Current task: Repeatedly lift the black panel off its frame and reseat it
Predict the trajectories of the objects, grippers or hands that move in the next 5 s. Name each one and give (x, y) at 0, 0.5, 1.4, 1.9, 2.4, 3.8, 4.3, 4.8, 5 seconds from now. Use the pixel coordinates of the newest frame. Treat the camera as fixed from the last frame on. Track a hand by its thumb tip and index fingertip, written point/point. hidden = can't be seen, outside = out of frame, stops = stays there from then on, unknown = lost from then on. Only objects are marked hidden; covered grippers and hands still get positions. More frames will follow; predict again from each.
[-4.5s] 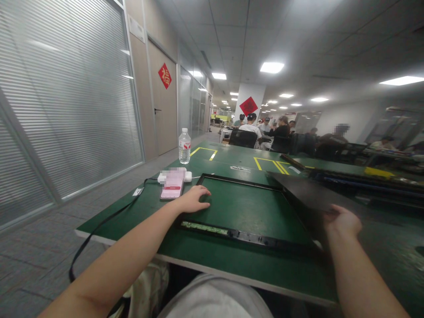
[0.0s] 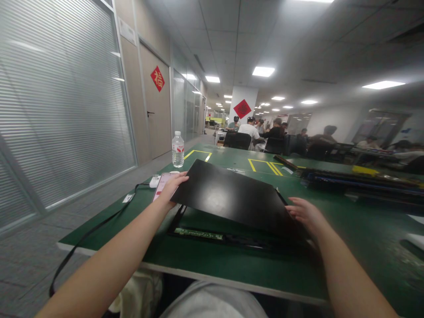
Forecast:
thin black panel: (232, 196) (234, 197) (238, 203) (237, 204) (236, 205) (237, 203) (237, 205) (237, 208) (237, 208)
left hand: (190, 178)/(191, 173) (195, 187)/(193, 180) (199, 195)/(195, 189) stops
right hand: (292, 202)/(289, 199) (295, 203)/(294, 202) (293, 207)/(292, 208) stops

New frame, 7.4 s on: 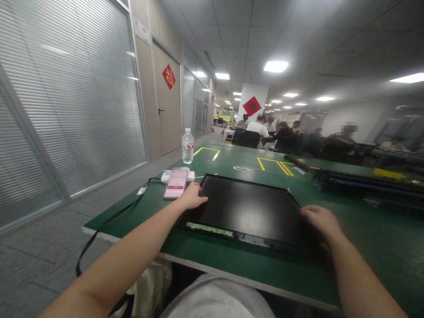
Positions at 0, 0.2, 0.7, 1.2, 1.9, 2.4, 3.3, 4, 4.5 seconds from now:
left hand: (207, 199)/(204, 194) (208, 201)/(207, 188) (209, 220)/(217, 201) (202, 225)/(218, 202) (202, 223)/(220, 204) (203, 196)/(207, 190) (198, 194)/(205, 194) (197, 194)/(204, 190) (204, 189)/(206, 179)
right hand: (304, 212)/(300, 213) (303, 211)/(300, 213) (293, 212)/(286, 204) (293, 216)/(286, 210) (293, 215)/(285, 211) (302, 214)/(297, 211) (302, 218)/(294, 213) stops

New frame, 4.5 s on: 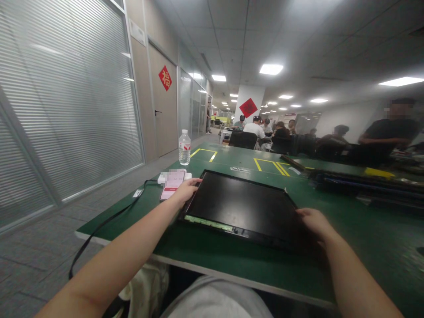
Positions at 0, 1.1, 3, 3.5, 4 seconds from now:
thin black panel: (242, 202) (241, 203) (259, 195) (290, 195) (320, 195)
left hand: (201, 190)/(203, 181) (205, 194)/(207, 185) (207, 187)/(208, 181) (207, 199)/(210, 192) (206, 201)/(209, 197)
right hand: (298, 219)/(292, 213) (302, 219)/(292, 212) (320, 201)/(323, 201) unknown

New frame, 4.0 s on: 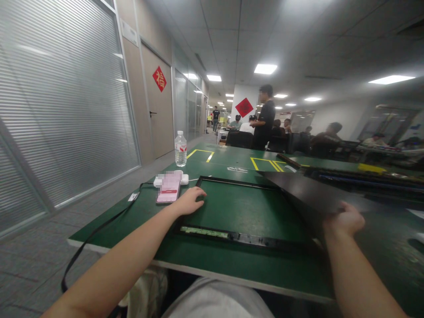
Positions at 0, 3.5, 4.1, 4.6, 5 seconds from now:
thin black panel: (315, 193) (240, 196) (230, 195) (238, 200) (240, 200)
left hand: (203, 202)/(207, 198) (195, 177)/(200, 174) unknown
right hand: (338, 203)/(344, 204) (293, 207)/(288, 202) (294, 200)/(291, 196) (297, 201)/(299, 200) (293, 201)/(296, 200)

